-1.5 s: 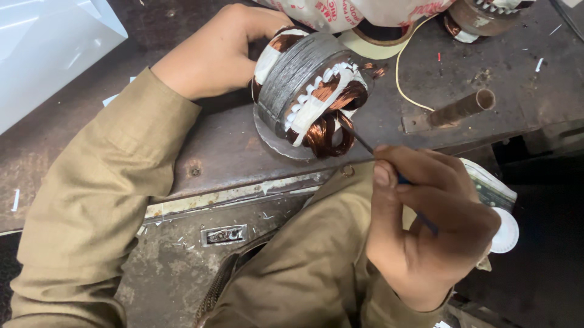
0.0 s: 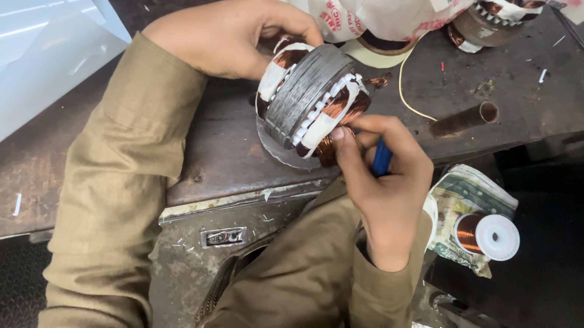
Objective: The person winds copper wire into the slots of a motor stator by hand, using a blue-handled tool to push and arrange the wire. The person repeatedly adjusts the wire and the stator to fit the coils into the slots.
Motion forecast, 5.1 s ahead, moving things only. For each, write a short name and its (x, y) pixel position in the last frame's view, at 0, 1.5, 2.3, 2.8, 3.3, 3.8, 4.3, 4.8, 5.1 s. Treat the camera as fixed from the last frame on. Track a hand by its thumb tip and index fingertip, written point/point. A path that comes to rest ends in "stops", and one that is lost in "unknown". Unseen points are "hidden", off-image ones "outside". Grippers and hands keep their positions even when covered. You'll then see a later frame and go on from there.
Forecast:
blue-handled screwdriver: (380, 166) (370, 156) (375, 156) (385, 154) (437, 139) (446, 122) (418, 118) (399, 115) (399, 115)
small white insulation paper strip: hidden hidden hidden hidden hidden hidden (146, 156) (182, 282) outside
left hand: (293, 91)/(322, 56) (319, 85)/(329, 66) (296, 83)/(325, 61) (296, 87)/(318, 62) (293, 69)/(327, 34) (126, 140)/(98, 92) (171, 195)/(139, 165) (186, 276)/(174, 273) outside
right hand: (343, 132)/(349, 129) (338, 122)/(359, 141) (341, 129)/(360, 147) (343, 127)/(364, 144) (416, 103)/(424, 126) (446, 102)/(462, 100) (388, 133)/(385, 105) (434, 240)/(457, 196) outside

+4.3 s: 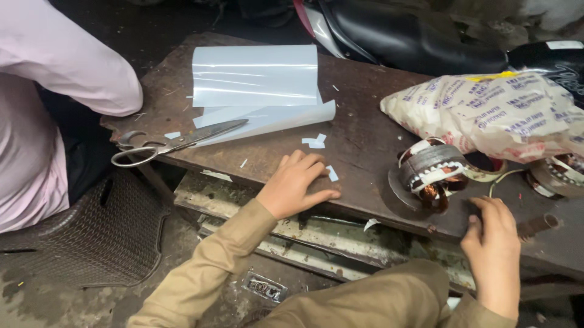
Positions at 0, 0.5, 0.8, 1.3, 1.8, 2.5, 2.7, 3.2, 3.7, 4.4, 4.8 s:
motor stator with loose copper coils: (432, 171) (432, 171) (432, 171) (432, 171) (432, 171) (432, 171) (432, 171) (432, 171) (432, 171) (425, 183) (425, 181)
blue-handled screwdriver: (500, 218) (484, 217) stops
small white insulation paper strip: (332, 173) (337, 236) (396, 250) (376, 261) (378, 273) outside outside (525, 238) (475, 200) hidden hidden
left hand: (335, 197)/(322, 177) (337, 236)/(335, 230) (351, 280)/(380, 274) (351, 266)/(360, 262) (361, 295)/(372, 270) (484, 284)/(484, 257) (501, 274)/(499, 254) (445, 277)/(440, 260) (427, 139)/(429, 133) (433, 178)/(444, 178) (429, 177)/(443, 177)
right hand: (474, 221)/(476, 202) (505, 255)/(521, 233) (413, 277)/(407, 262) (390, 278)/(385, 261) (380, 279)/(375, 267) outside outside (536, 247)/(540, 244) (482, 212)/(487, 207) (449, 203)/(456, 202) (447, 202)/(455, 201)

